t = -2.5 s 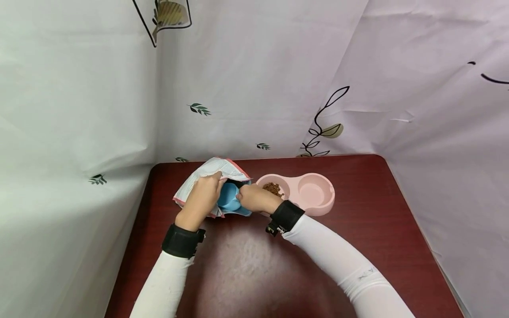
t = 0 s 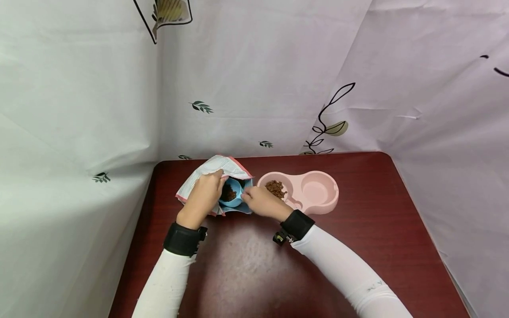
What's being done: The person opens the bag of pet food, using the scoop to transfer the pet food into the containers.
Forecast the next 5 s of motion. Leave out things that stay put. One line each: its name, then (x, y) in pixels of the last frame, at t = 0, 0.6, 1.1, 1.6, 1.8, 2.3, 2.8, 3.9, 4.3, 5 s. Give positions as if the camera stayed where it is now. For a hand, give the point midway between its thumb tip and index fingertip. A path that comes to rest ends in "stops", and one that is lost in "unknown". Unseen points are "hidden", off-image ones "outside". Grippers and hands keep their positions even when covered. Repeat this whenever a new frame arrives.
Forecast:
light blue plastic scoop: (232, 193) (237, 194) (243, 197) (255, 199) (260, 200) (282, 200) (308, 200) (337, 198) stops
right hand: (243, 200) (254, 203) (265, 207) (280, 210) (285, 211) (308, 216) (334, 216) (359, 208) (360, 204) (360, 200)

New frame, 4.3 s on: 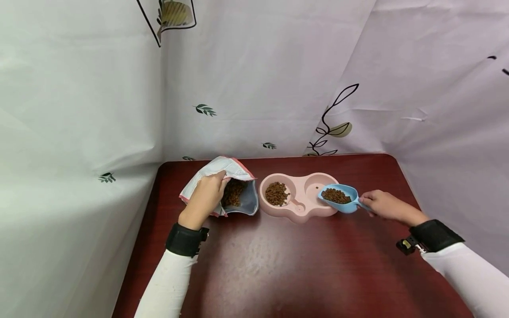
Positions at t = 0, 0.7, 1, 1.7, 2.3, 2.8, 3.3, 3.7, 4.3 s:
light blue plastic scoop: (341, 198) (341, 197) (340, 194) (339, 188) (340, 181) (347, 174) (369, 181) (368, 199) (356, 208)
right hand: (364, 206) (363, 202) (360, 198) (360, 192) (363, 191) (369, 192) (377, 202) (368, 216) (352, 222)

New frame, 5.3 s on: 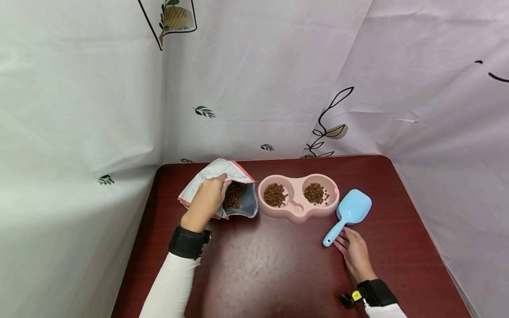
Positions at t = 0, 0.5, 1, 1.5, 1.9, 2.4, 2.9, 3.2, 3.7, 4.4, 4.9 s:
red and white pet food bag: (220, 188) (221, 188) (222, 191) (229, 198) (230, 204) (230, 211) (228, 206) (227, 201) (227, 200) (232, 203) (239, 204)
pink double pet bowl: (299, 196) (299, 196) (299, 196) (299, 196) (299, 196) (301, 196) (302, 196) (302, 196) (302, 196) (311, 198) (313, 197)
left hand: (229, 181) (230, 181) (228, 182) (229, 187) (231, 192) (232, 193) (220, 180) (205, 203) (199, 200) (195, 189) (202, 185)
right hand: (349, 230) (368, 224) (346, 208) (296, 195) (258, 201) (251, 211) (247, 199) (246, 192) (247, 192) (263, 191) (272, 186)

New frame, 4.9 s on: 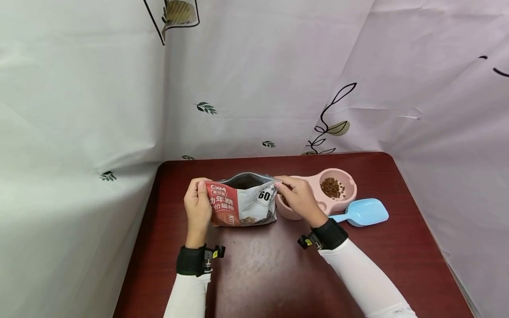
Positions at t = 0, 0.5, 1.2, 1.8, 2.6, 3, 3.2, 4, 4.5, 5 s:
left hand: (205, 181) (209, 179) (223, 182) (211, 182) (219, 183) (224, 184) (225, 185) (219, 182) stops
right hand: (274, 183) (273, 178) (274, 177) (273, 178) (273, 178) (273, 178) (270, 178) stops

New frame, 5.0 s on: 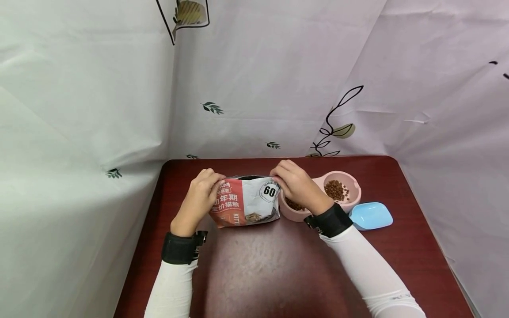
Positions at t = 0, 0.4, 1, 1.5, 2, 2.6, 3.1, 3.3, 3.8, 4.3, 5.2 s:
right hand: (273, 178) (269, 176) (263, 180) (265, 182) (266, 182) (259, 176) (254, 181) (255, 182) (256, 184) (251, 182) (247, 187)

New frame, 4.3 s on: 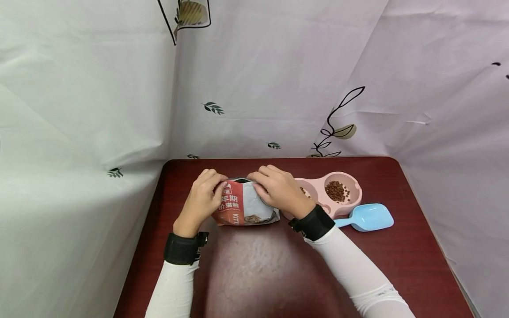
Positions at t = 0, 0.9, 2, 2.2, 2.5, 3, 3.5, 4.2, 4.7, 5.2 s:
left hand: (227, 182) (227, 183) (234, 186) (235, 186) (235, 187) (235, 191) (231, 190) (228, 192) (225, 191) (221, 193)
right hand: (252, 182) (247, 187) (240, 187) (240, 186) (239, 187) (242, 188) (250, 190) (255, 191) (264, 192) (276, 192)

